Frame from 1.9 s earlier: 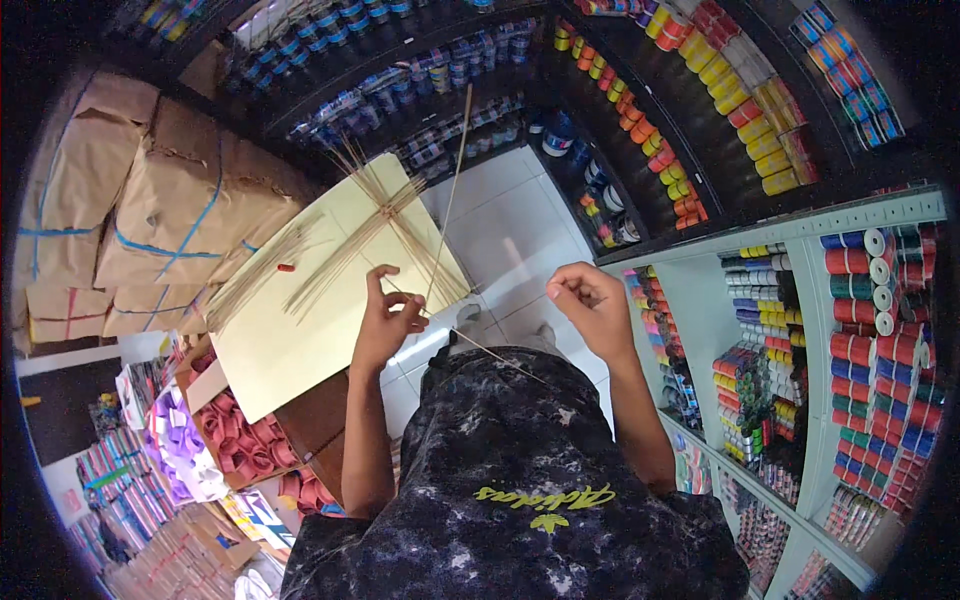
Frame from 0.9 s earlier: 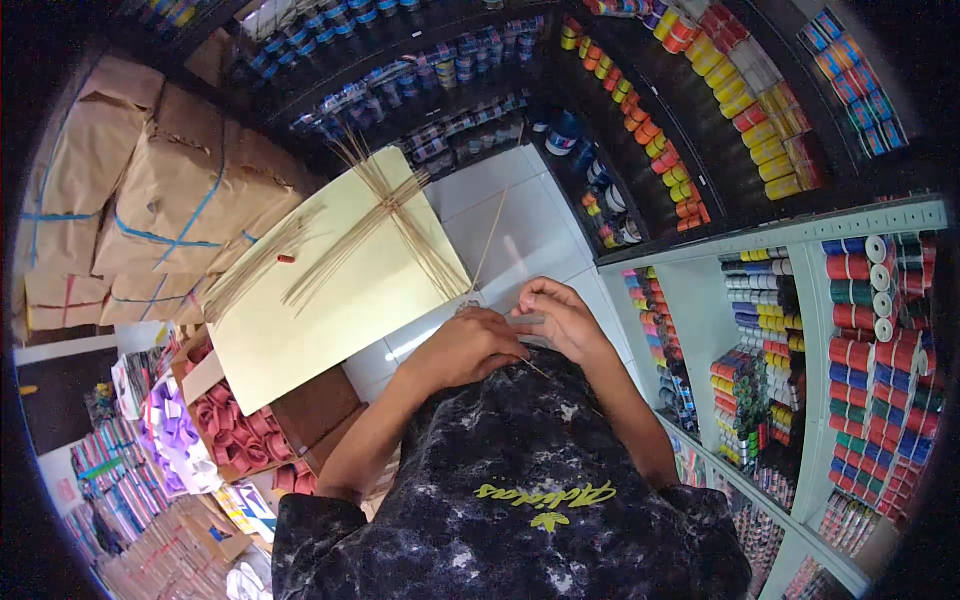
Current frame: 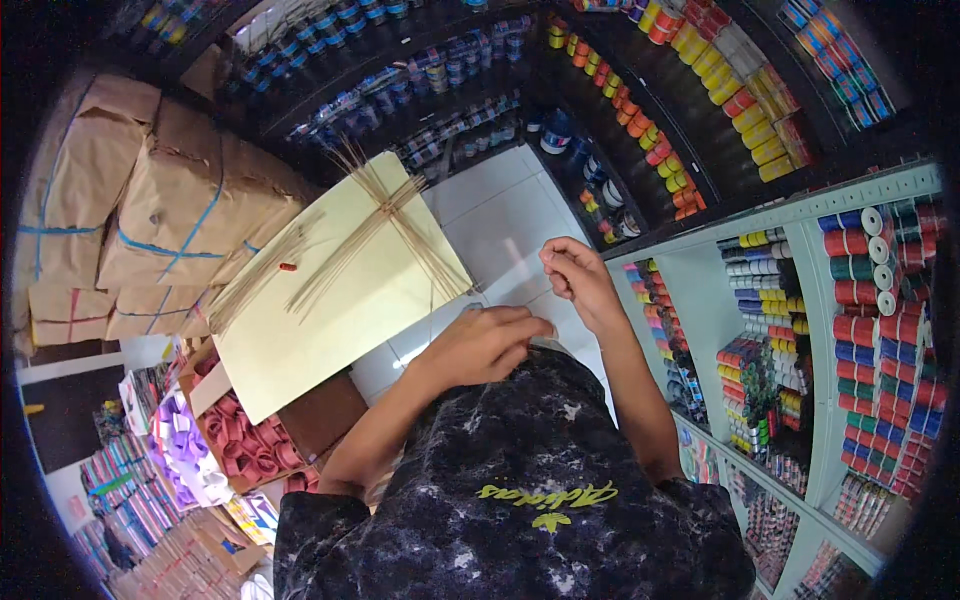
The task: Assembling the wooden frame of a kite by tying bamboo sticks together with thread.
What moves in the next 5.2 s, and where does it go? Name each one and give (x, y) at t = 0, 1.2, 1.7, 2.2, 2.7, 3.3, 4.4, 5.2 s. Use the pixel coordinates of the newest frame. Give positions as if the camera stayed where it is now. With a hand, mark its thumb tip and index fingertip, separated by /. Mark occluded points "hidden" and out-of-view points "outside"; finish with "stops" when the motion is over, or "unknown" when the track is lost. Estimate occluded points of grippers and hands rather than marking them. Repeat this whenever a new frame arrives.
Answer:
left hand: (534, 342)/(540, 340) (529, 308)/(537, 306) (515, 284)/(520, 283) (515, 283)/(521, 277) (515, 282)/(521, 276) (513, 302)/(522, 294) (512, 294)/(518, 289) (517, 306)/(525, 296)
right hand: (546, 256)/(544, 256) (535, 265)/(532, 265) (531, 279)/(528, 277) (530, 285)/(528, 280) (534, 287)/(533, 281) (534, 288)/(534, 280) (529, 290)/(533, 291) (534, 312)/(530, 300)

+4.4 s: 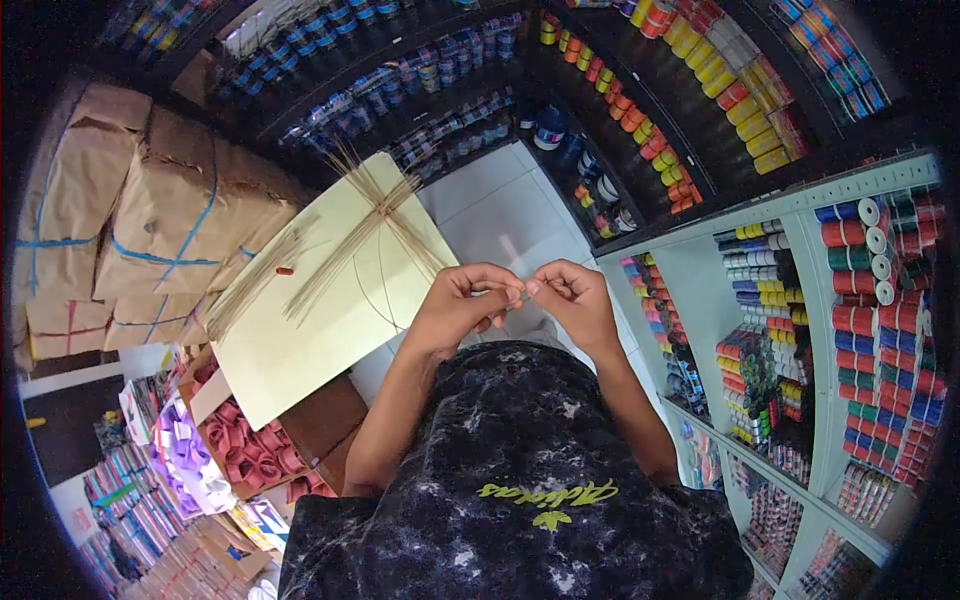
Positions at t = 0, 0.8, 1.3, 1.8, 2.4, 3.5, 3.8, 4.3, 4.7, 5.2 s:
cross-shaped bamboo kite frame: (396, 325) (392, 328) (402, 339) (396, 350) (401, 346) (394, 351) (397, 362) (392, 358) (385, 351) (382, 349)
left hand: (511, 293)/(517, 287) (517, 305)/(524, 294) (515, 308)/(520, 302) (509, 303)/(514, 293) (513, 323)/(518, 314) (504, 295)/(507, 286) (510, 298)/(512, 287) (514, 301)/(516, 287) (518, 304)/(522, 286) (518, 307)/(524, 292)
right hand: (528, 288)/(532, 289) (534, 311)/(530, 298) (529, 291)/(532, 283) (533, 310)/(536, 301) (528, 303)/(531, 290) (529, 300)/(527, 299) (526, 298)/(520, 295) (530, 291)/(524, 291) stops

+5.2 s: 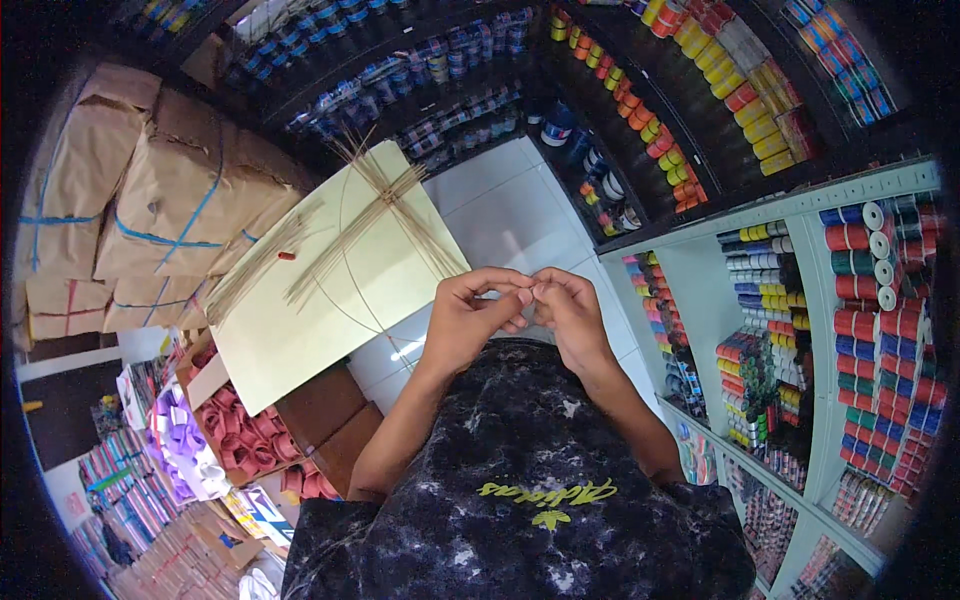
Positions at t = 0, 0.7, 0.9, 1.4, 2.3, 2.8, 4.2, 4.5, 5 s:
left hand: (521, 296)/(527, 280) (518, 291)/(522, 279) (514, 287)/(518, 277) (504, 280)/(507, 271) (514, 288)/(517, 275) (518, 295)/(521, 272) (518, 295)/(519, 286) stops

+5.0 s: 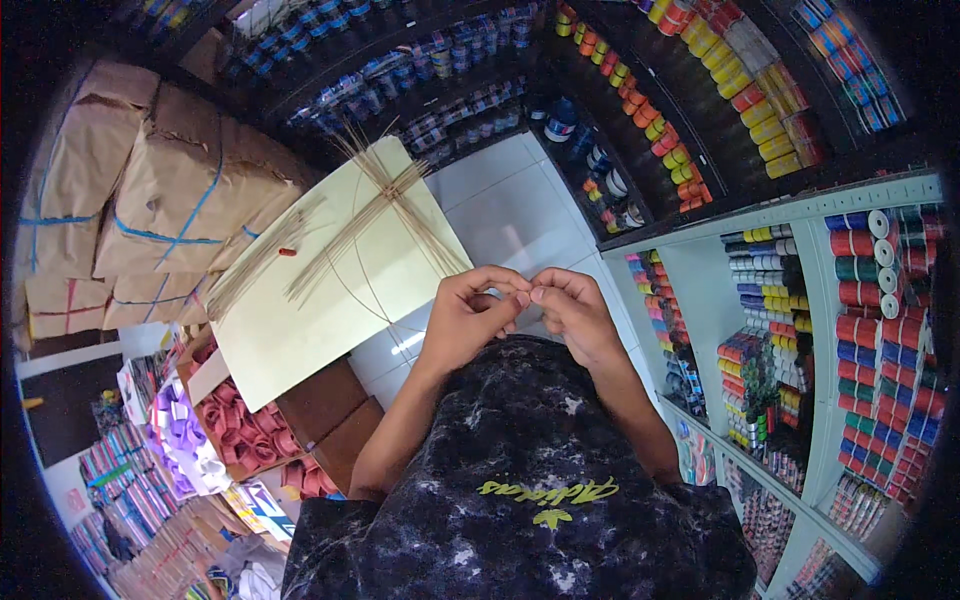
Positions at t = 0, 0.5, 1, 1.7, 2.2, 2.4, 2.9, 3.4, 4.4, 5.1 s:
cross-shaped bamboo kite frame: (390, 322) (389, 323) (388, 321) (400, 302) (491, 287) (514, 291) (550, 306) (562, 322) stops
left hand: (524, 298)/(526, 287) (514, 294)/(518, 281) (518, 294)/(520, 283) (554, 292)/(559, 268) (431, 219)/(434, 215) (398, 215)/(390, 209) (440, 217)/(436, 204) (446, 217)/(445, 197) (445, 223)/(428, 200) (453, 216)/(437, 182)
right hand: (535, 290)/(528, 295) (540, 286)/(536, 290) (550, 280)/(545, 282) (571, 278)/(562, 279) (672, 291)/(667, 286) (690, 299)/(688, 295) (709, 307)/(710, 301) (708, 324)/(711, 314) (701, 313)/(707, 305) (691, 318)/(705, 299)

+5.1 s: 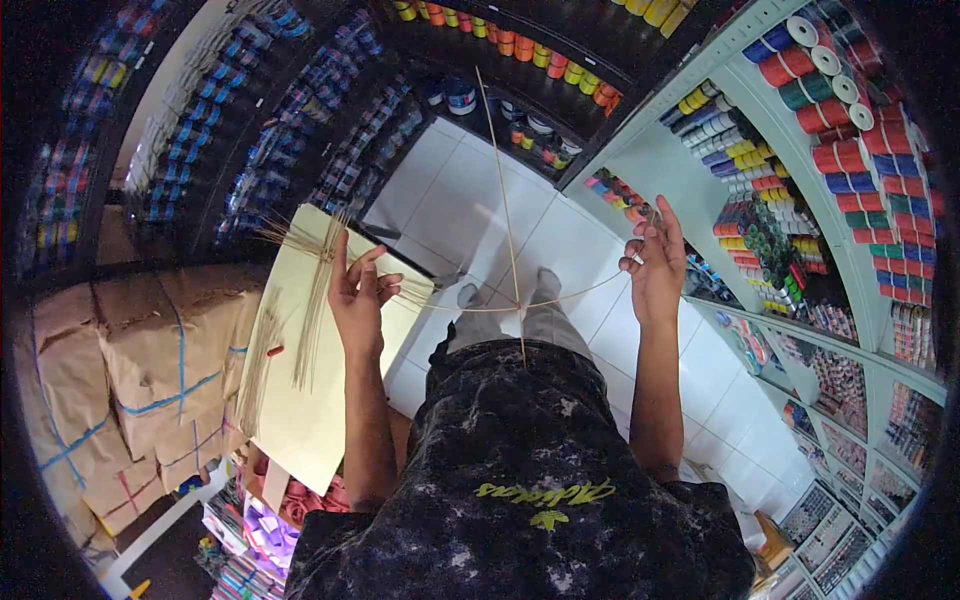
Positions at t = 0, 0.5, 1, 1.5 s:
left hand: (371, 259)/(346, 235) (376, 255)/(354, 227) (382, 255)/(364, 224) (385, 256)/(370, 223)

